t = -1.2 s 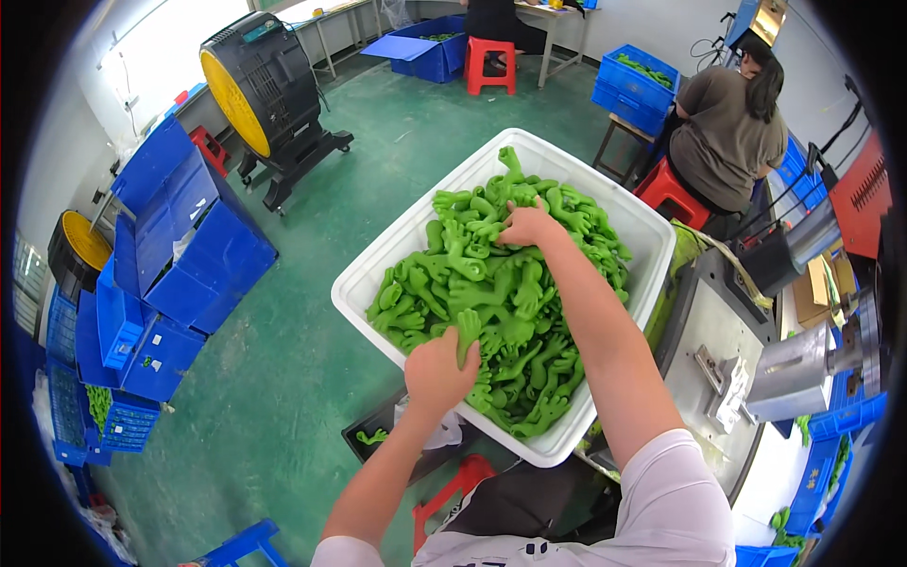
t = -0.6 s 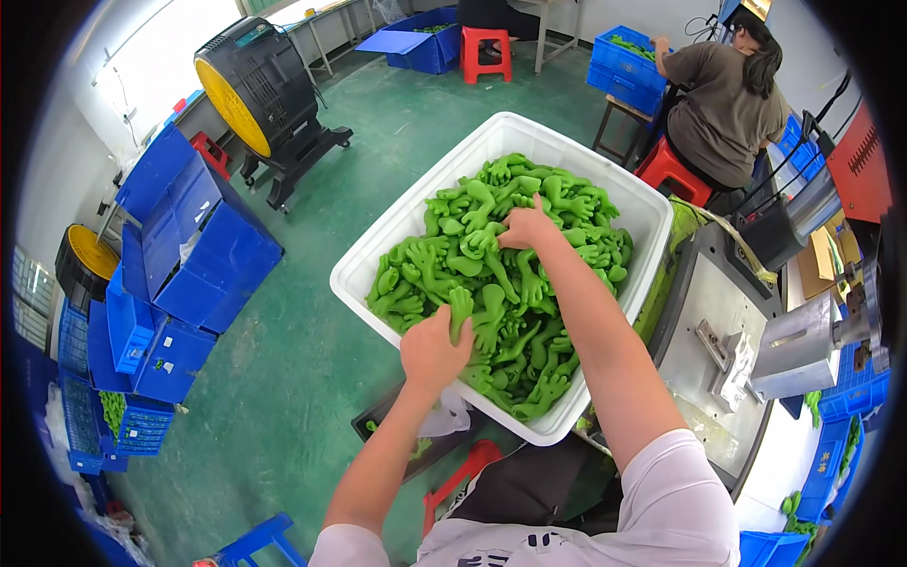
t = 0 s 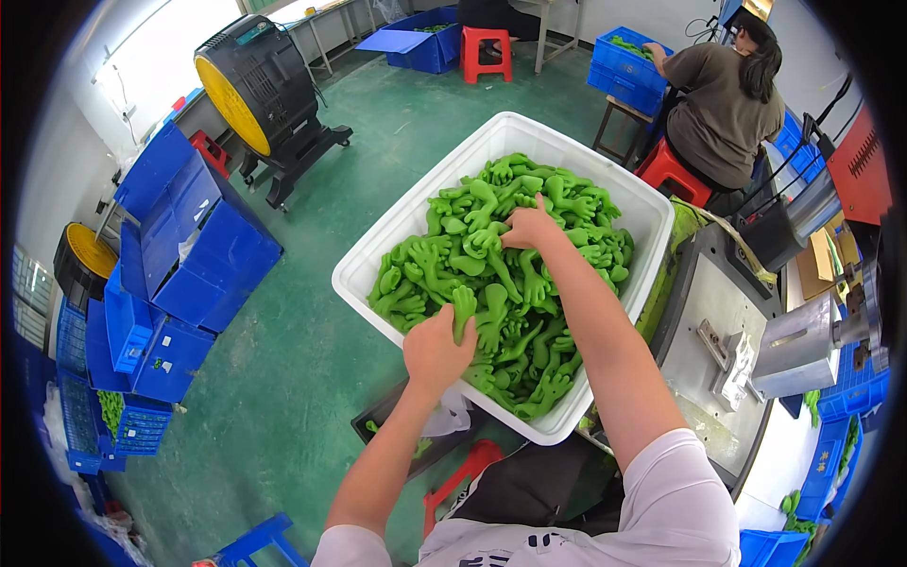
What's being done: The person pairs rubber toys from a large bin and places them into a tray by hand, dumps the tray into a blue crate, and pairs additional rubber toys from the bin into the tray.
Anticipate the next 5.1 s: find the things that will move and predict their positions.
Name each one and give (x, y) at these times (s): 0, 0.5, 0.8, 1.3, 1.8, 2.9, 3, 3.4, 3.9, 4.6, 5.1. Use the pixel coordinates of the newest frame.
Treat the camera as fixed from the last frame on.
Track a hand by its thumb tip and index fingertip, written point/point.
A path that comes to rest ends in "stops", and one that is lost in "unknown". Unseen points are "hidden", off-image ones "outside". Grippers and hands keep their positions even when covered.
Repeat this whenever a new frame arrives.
green rubber toy limb: (462, 310) (462, 308) (459, 306) (457, 309) (456, 308) (460, 308) (459, 306) (460, 310) (461, 319) (464, 336) (442, 354)
green rubber toy limb: (488, 238) (505, 264) (504, 293) (500, 332) (505, 381) (501, 289) (473, 240) (415, 259) (437, 284) (500, 347) (597, 359)
left hand: (472, 321)/(451, 330) (471, 319)/(450, 325) (470, 318)/(450, 323) (469, 320)/(450, 324) (468, 320)/(450, 323) (469, 318)/(449, 321) (469, 319)/(449, 322) (470, 320)/(450, 327) (471, 327)/(453, 328) (476, 343)/(463, 334) (452, 345)/(458, 324)
right hand: (499, 246)/(506, 232) (502, 268)/(503, 256) (505, 296)/(504, 283) (503, 332)/(501, 316) (513, 395)/(515, 377) (508, 298)/(506, 286) (480, 252)/(480, 242) (427, 262)/(429, 252) (444, 300)/(455, 295) (497, 335)/(495, 332) (580, 390)/(556, 381)

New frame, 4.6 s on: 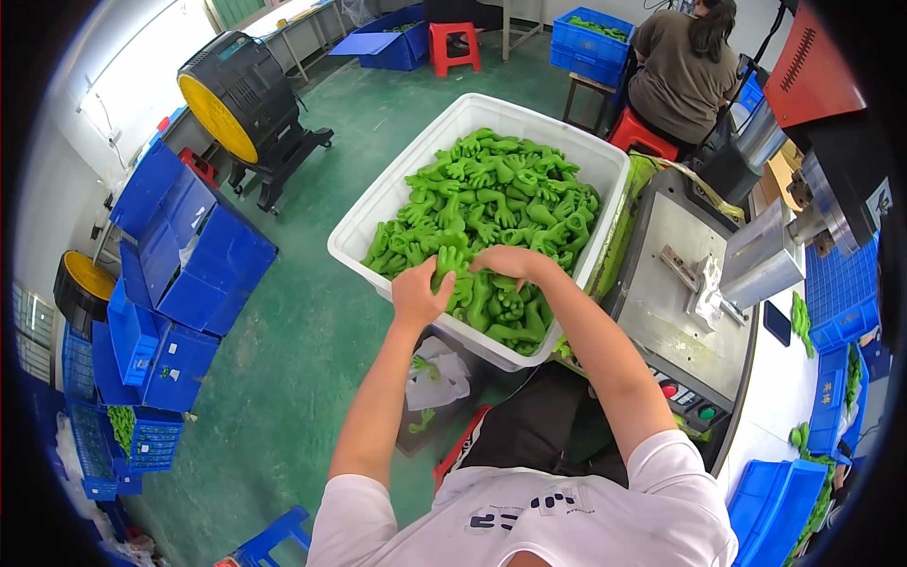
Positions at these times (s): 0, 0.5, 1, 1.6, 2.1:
green rubber toy limb: (444, 269) (424, 277) (478, 354) (445, 398) (464, 386)
green rubber toy limb: (478, 281) (559, 270) (553, 358) (584, 418) (591, 438)
left hand: (455, 274)/(443, 269) (432, 268)/(436, 252) (468, 340)/(501, 307) (445, 388)/(461, 379) (461, 400)/(454, 379)
right hand: (473, 267)/(473, 271) (547, 297)/(527, 295) (556, 391)/(552, 382) (586, 439)/(585, 424) (601, 457)/(602, 440)

